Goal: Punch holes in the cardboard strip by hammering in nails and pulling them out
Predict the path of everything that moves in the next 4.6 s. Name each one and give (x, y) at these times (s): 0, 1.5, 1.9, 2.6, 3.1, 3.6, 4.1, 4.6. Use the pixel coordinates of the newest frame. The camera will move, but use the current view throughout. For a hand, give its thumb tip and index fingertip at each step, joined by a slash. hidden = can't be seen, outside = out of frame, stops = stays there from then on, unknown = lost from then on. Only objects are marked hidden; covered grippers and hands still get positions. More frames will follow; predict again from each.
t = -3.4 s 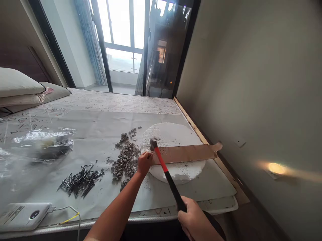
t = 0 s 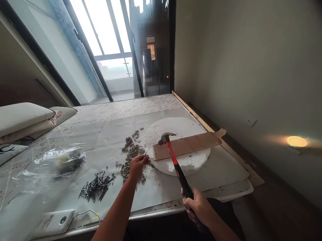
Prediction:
claw hammer with red and black handle: (178, 167) (176, 164) (174, 162) (172, 166) (169, 171) (171, 176) (179, 179) (179, 176)
small dark nail: (149, 159) (156, 151) (156, 152) (157, 153) (155, 153) hidden hidden hidden
left hand: (149, 156)/(149, 158) (157, 151)/(158, 154) (157, 151)/(158, 154) (157, 152)/(159, 153) (152, 155)/(154, 153) (129, 165)/(130, 165) (137, 189)/(135, 191) (141, 168)/(140, 169)
right hand: (185, 200)/(183, 194) (182, 199)/(182, 197) (184, 198)/(183, 196) (183, 201)/(182, 200) (180, 203)/(180, 203) (180, 208)/(180, 206) (185, 212)/(185, 205) (186, 208)/(185, 200)

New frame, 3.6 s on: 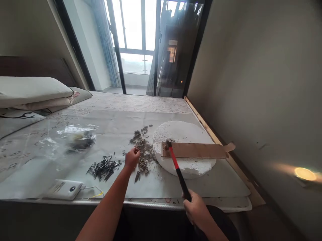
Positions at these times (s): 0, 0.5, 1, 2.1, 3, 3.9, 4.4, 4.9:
claw hammer with red and black handle: (178, 171) (185, 175) (186, 173) (188, 166) (182, 162) (183, 159) (180, 164) (178, 168)
small dark nail: hidden hidden (148, 162) (167, 146) (167, 147) (166, 147) (166, 148) hidden
left hand: (138, 153)/(139, 153) (140, 177)/(138, 179) (149, 158)/(148, 159) (168, 145)/(168, 147) (167, 146)/(168, 149) (167, 147)/(167, 149) (164, 149)/(165, 148) (156, 147)/(157, 146)
right hand: (183, 201)/(182, 198) (186, 205)/(186, 199) (188, 202)/(187, 195) (191, 194)/(190, 192) (190, 192)/(188, 191) (190, 192)/(189, 190) (187, 193)/(187, 192) (186, 197)/(185, 196)

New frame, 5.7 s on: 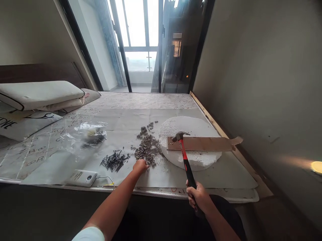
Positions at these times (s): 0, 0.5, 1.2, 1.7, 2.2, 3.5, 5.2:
claw hammer with red and black handle: (186, 163) (190, 161) (194, 158) (193, 159) (191, 158) (187, 154) (187, 162)
small dark nail: hidden (157, 151) (172, 139) (172, 139) (173, 140) (173, 141) hidden
left hand: (148, 167)/(145, 169) (157, 148)/(156, 150) (173, 138)/(174, 140) (174, 138)/(174, 140) (174, 139)/(174, 140) (173, 141)/(174, 143) (145, 168)/(144, 168)
right hand: (187, 189)/(188, 185) (191, 187)/(191, 183) (195, 182)/(194, 181) (194, 183)/(194, 182) (193, 181)/(193, 181) (192, 184)/(192, 182) (190, 188)/(190, 184)

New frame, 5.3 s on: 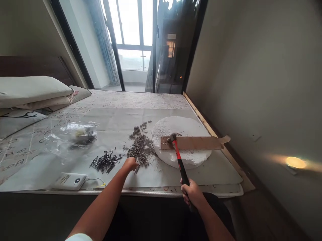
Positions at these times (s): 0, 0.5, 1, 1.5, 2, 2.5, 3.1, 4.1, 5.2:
claw hammer with red and black handle: (180, 161) (184, 159) (187, 158) (186, 157) (184, 150) (182, 153) (181, 156) (183, 158) (189, 155)
small dark nail: (138, 165) (163, 142) (168, 139) (168, 140) (168, 141) (168, 142) hidden hidden hidden
small dark nail: hidden hidden hidden hidden hidden hidden hidden (139, 159) (170, 140)
left hand: (137, 166)/(137, 167) (164, 141)/(164, 142) (169, 139)/(170, 139) (169, 139)/(170, 140) (169, 141)/(169, 141) (168, 141)/(169, 142) (159, 138)/(161, 138) (139, 159)/(139, 160) (171, 139)/(171, 139)
right hand: (182, 187)/(182, 182) (187, 184)/(186, 180) (189, 181)/(188, 179) (188, 181)/(188, 179) (190, 177)/(188, 176) (188, 181)/(186, 179) (185, 181)/(184, 180) (183, 181)/(183, 177) (192, 178)/(190, 175)

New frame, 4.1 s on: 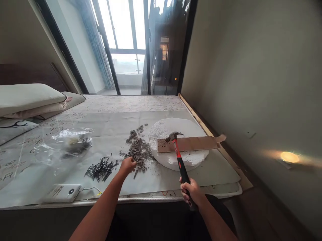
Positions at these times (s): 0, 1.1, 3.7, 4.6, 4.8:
claw hammer with red and black handle: (180, 161) (186, 157) (184, 162) (189, 158) (188, 157)
small dark nail: (136, 164) (166, 142) hidden hidden hidden
left hand: (136, 164)/(136, 165) (167, 142)/(168, 142) (135, 173)/(134, 174) (168, 141)/(169, 142) (169, 141)/(169, 142)
right hand: (182, 185)/(182, 181) (190, 182)/(188, 179) (187, 185)/(186, 181) (192, 181)/(191, 179) (191, 180)/(191, 178)

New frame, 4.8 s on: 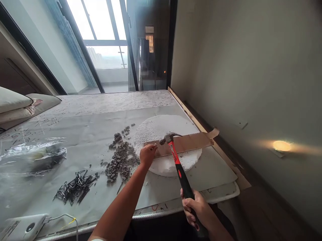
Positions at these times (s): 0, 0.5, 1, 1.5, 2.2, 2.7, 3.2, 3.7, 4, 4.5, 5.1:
claw hammer with red and black handle: (179, 167) (178, 167) (177, 162) (172, 168) (171, 165) (173, 174) (179, 171) (180, 168) (180, 167) (178, 167) (175, 167)
small dark nail: hidden hidden hidden hidden hidden hidden (133, 169) (158, 147) stops
left hand: (157, 147)/(157, 147) (157, 147)/(157, 147) (157, 149)/(157, 149) (156, 150)/(157, 152) (125, 151)/(128, 151) (121, 193)/(119, 193) (134, 170)/(135, 171) (159, 146)/(159, 147) (159, 146)/(159, 147) (159, 147)/(160, 148) (158, 148)/(159, 150)
right hand: (183, 200)/(183, 196) (184, 203)/(183, 197) (183, 202)/(181, 196) (181, 206)/(179, 203) (175, 205)/(175, 198) (176, 209)/(176, 201) (182, 206)/(182, 199) (185, 202)/(185, 197) (184, 202)/(185, 197) (183, 202)/(183, 197) (184, 207)/(182, 201)

